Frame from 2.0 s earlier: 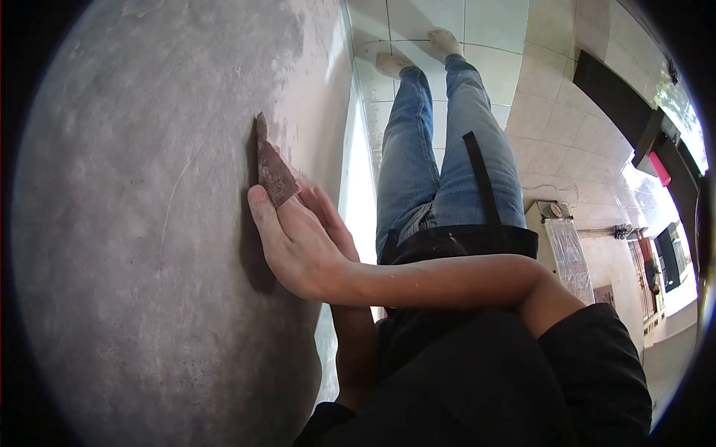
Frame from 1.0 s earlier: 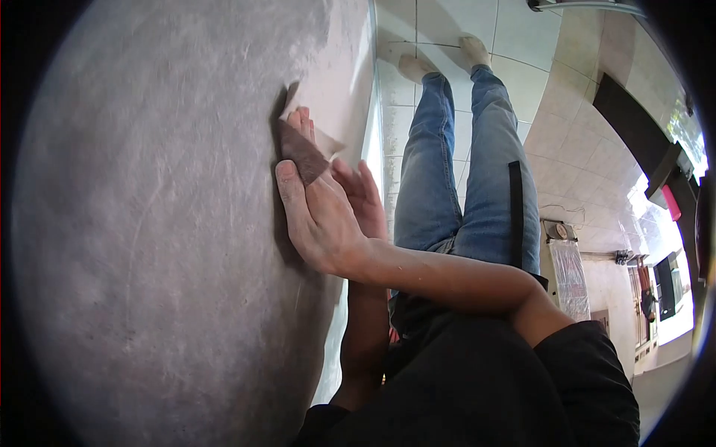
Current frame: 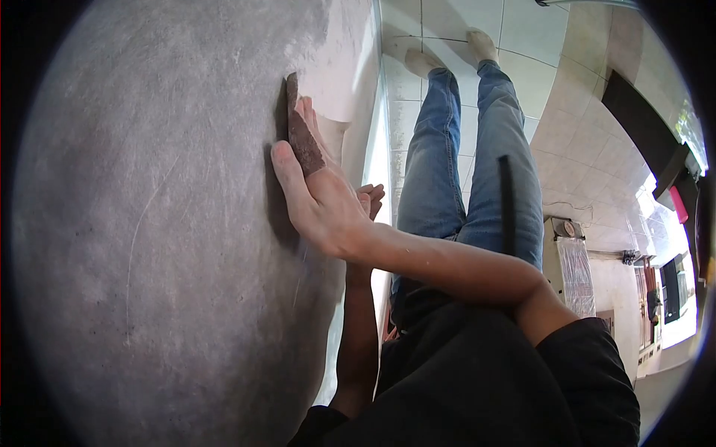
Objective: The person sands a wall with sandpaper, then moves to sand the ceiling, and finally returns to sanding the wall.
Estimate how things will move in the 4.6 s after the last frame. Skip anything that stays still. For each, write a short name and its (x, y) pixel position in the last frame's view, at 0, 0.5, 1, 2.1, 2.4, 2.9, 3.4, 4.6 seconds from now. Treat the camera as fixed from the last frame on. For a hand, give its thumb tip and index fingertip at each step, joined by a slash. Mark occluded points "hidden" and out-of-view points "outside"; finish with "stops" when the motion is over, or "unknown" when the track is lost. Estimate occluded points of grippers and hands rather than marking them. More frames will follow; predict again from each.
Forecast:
brown sandpaper sheet: (308, 134) (310, 158) (312, 133) (316, 131) (324, 74) (306, 111) (316, 61) (316, 49)
left hand: (363, 196)/(368, 188) (357, 193)/(363, 185) (359, 191)/(365, 181) (356, 186)/(357, 177) (356, 190)/(359, 177) (359, 184)/(364, 172) (356, 188)/(357, 171) (352, 176)/(356, 163)
right hand: (274, 169)/(300, 112) (283, 198)/(297, 144) (294, 158)/(309, 121) (292, 139)/(309, 103) (302, 87)/(319, 68) (283, 120)/(300, 84) (286, 68)/(305, 49) (283, 37)/(306, 35)

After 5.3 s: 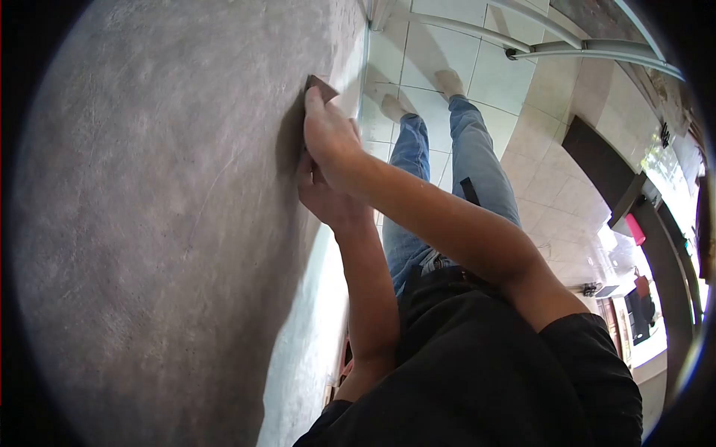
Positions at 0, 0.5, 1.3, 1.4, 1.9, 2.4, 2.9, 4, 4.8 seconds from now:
brown sandpaper sheet: (322, 89) (309, 103) (294, 103) (317, 86) (316, 81) (306, 94) (312, 96) (318, 86) (318, 96)
left hand: (295, 161)/(313, 134) (295, 188)/(311, 147) (315, 197)/(317, 194) (318, 176)/(320, 178) (316, 176)/(310, 167) (306, 191)/(310, 173) (322, 172)/(327, 179) (322, 160)/(319, 157) (313, 161)/(321, 150)
right hand: (309, 99)/(306, 119) (312, 95)/(305, 123) (293, 108)/(297, 104) (307, 94)/(299, 109) (318, 81)/(306, 111) (301, 96)/(306, 104) (305, 103)/(309, 101) (316, 82)/(317, 85) (327, 114)/(317, 96)

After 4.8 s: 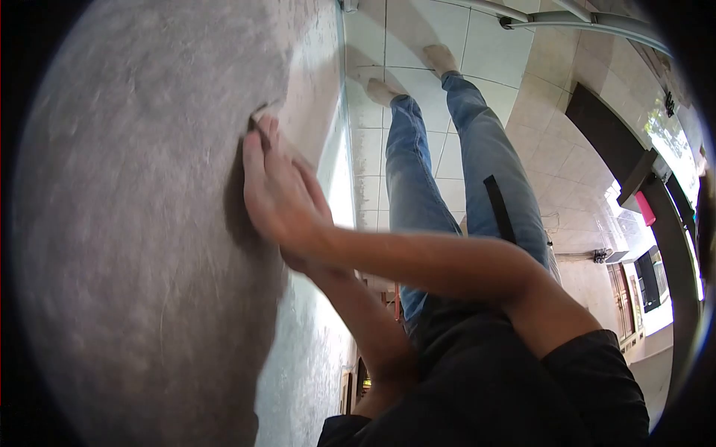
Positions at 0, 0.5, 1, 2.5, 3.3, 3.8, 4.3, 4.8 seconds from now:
brown sandpaper sheet: (268, 130) (271, 134) (272, 107) (276, 118) (271, 126) (258, 168) (231, 222) (241, 210)
left hand: (280, 200)/(290, 182) (270, 217)/(283, 192) (267, 194)/(276, 159) (290, 188)/(299, 172) (305, 200)/(308, 197) (278, 234)/(289, 222) (255, 282)/(255, 246) (262, 288)/(258, 256)
right hand: (281, 154)/(269, 126) (255, 140)/(270, 123) (267, 121)/(277, 107) (269, 128)/(276, 126) (263, 139)/(271, 145) (249, 188)/(260, 176) (219, 272)/(239, 213) (218, 232)/(250, 197)

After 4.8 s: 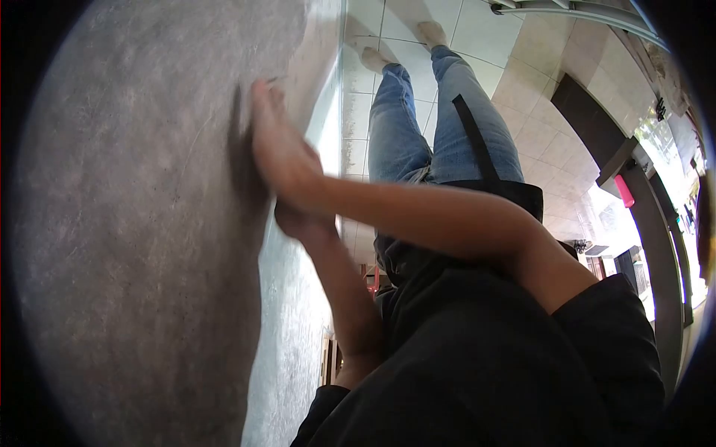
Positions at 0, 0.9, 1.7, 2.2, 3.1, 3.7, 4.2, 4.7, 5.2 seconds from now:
brown sandpaper sheet: (273, 86) (277, 120) (283, 141) (293, 122) (283, 151) (291, 116) (288, 146) (303, 94) (297, 97)
left hand: (266, 180)/(270, 144) (277, 187)/(286, 154) (279, 205)/(286, 171) (289, 187)/(299, 158) (300, 201)/(305, 171) (296, 185)/(311, 156) (318, 196)/(320, 188) (320, 192)/(324, 185) (319, 189)/(322, 181)
right hand: (262, 82)/(275, 90) (267, 127)/(283, 112) (275, 153)/(289, 132) (285, 134)/(293, 123) (279, 162)/(286, 143) (283, 128)/(292, 124) (283, 141)/(282, 142) (296, 98)/(290, 116) (286, 107)/(292, 99)

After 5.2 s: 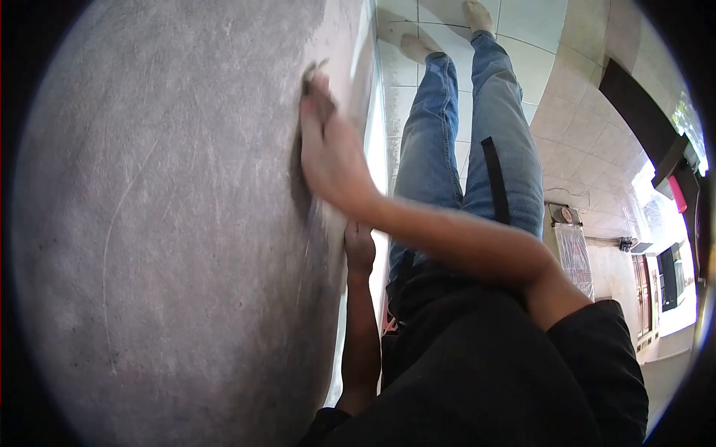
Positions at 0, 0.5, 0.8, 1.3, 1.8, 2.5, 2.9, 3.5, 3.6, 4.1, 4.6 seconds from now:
brown sandpaper sheet: (320, 98) (308, 227) (296, 230) (306, 201) (316, 168) (313, 193) (318, 254) (327, 260) (326, 233) (321, 256) (315, 231)
left hand: (363, 213)/(367, 201) (362, 212)/(368, 198) (360, 205)/(366, 186) (352, 203)/(358, 185) (358, 200)/(365, 180) (354, 194)/(356, 177) (357, 187)/(360, 171) (361, 200)/(360, 180) stops
right hand: (303, 115)/(314, 101) (280, 239)/(292, 176) (261, 242)/(281, 179) (235, 226)/(283, 147) (243, 175)/(304, 111) (234, 201)/(305, 135) (235, 312)/(302, 192) (249, 288)/(306, 186) (253, 263)/(314, 171) (254, 292)/(309, 189) (232, 269)/(301, 167)

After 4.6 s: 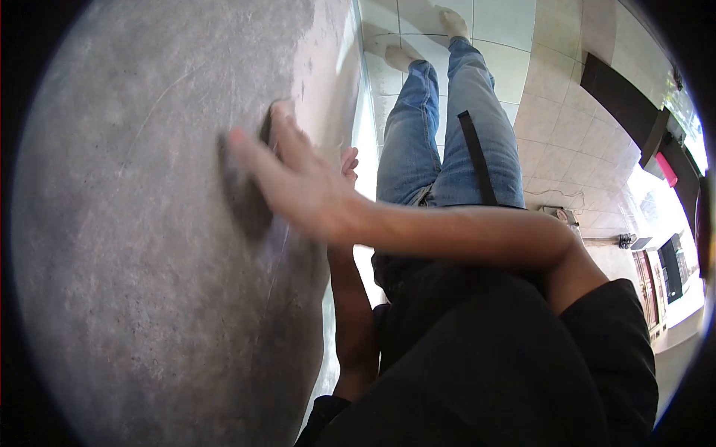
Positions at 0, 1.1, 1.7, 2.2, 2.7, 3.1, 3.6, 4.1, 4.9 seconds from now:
brown sandpaper sheet: (300, 143) (282, 158) (282, 174) (295, 163) (338, 170) (381, 171) (342, 175) (326, 230) (326, 255)
left hand: (345, 165)/(345, 152) (340, 177)/(348, 153) (362, 182)/(358, 158) (343, 238)/(332, 149) (320, 223)/(327, 177) (372, 202)/(368, 187) (354, 205)/(343, 188) (338, 240)/(323, 234) (323, 267)/(311, 259)
right hand: (237, 137)/(293, 112) (227, 162)/(282, 108) (236, 207)/(279, 129) (271, 112)/(278, 113) (338, 151)/(330, 137) (381, 155)/(378, 150) (331, 153)/(342, 144) (307, 220)/(311, 212) (324, 256)/(314, 254)

